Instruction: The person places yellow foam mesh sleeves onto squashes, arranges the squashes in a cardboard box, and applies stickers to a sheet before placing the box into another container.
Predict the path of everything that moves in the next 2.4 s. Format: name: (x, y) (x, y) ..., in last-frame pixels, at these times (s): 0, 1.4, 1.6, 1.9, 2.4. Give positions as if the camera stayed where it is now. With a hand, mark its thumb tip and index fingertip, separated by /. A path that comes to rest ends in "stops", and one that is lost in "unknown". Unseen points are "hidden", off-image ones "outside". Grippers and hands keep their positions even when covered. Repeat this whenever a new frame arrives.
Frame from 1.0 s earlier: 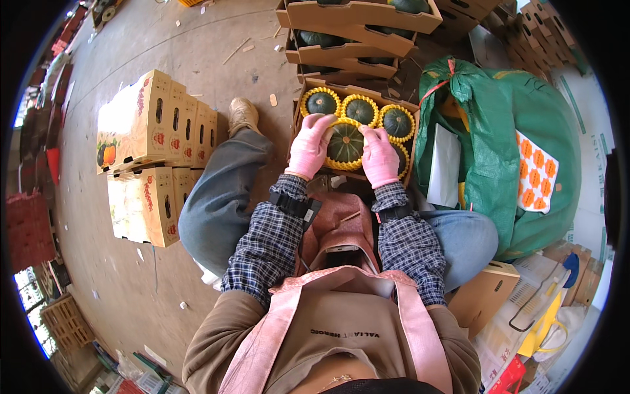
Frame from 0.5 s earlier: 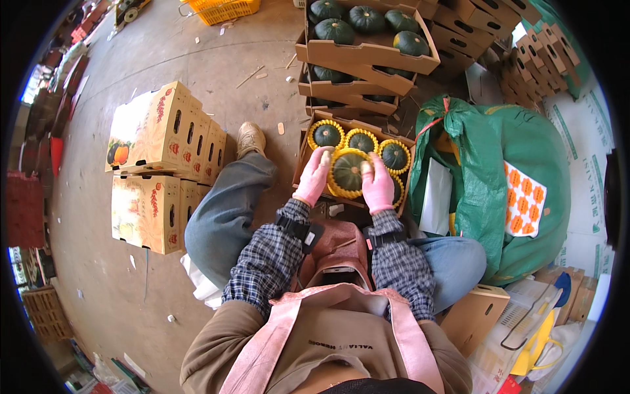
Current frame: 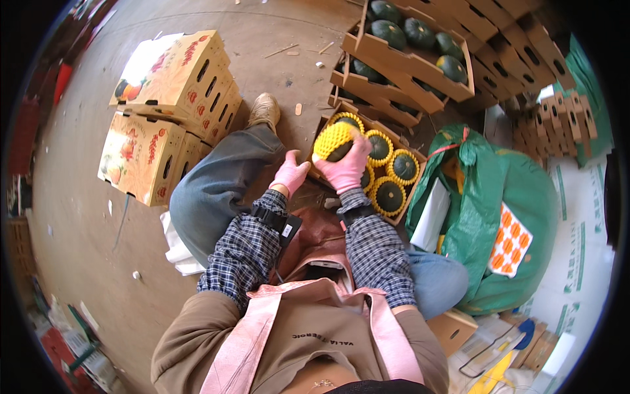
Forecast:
green squash in yellow foam mesh sleeve: (335, 143) (326, 154) (322, 157) (323, 150) (330, 153)
left hand: (307, 164)/(295, 152) (308, 165)/(308, 164) (303, 166)/(301, 169) (307, 147)/(307, 131) (343, 165)/(341, 147)
right hand: (318, 156)/(353, 129) (314, 165)/(332, 138) (313, 167)/(328, 141) (317, 158)/(337, 131) (416, 240)/(418, 229)

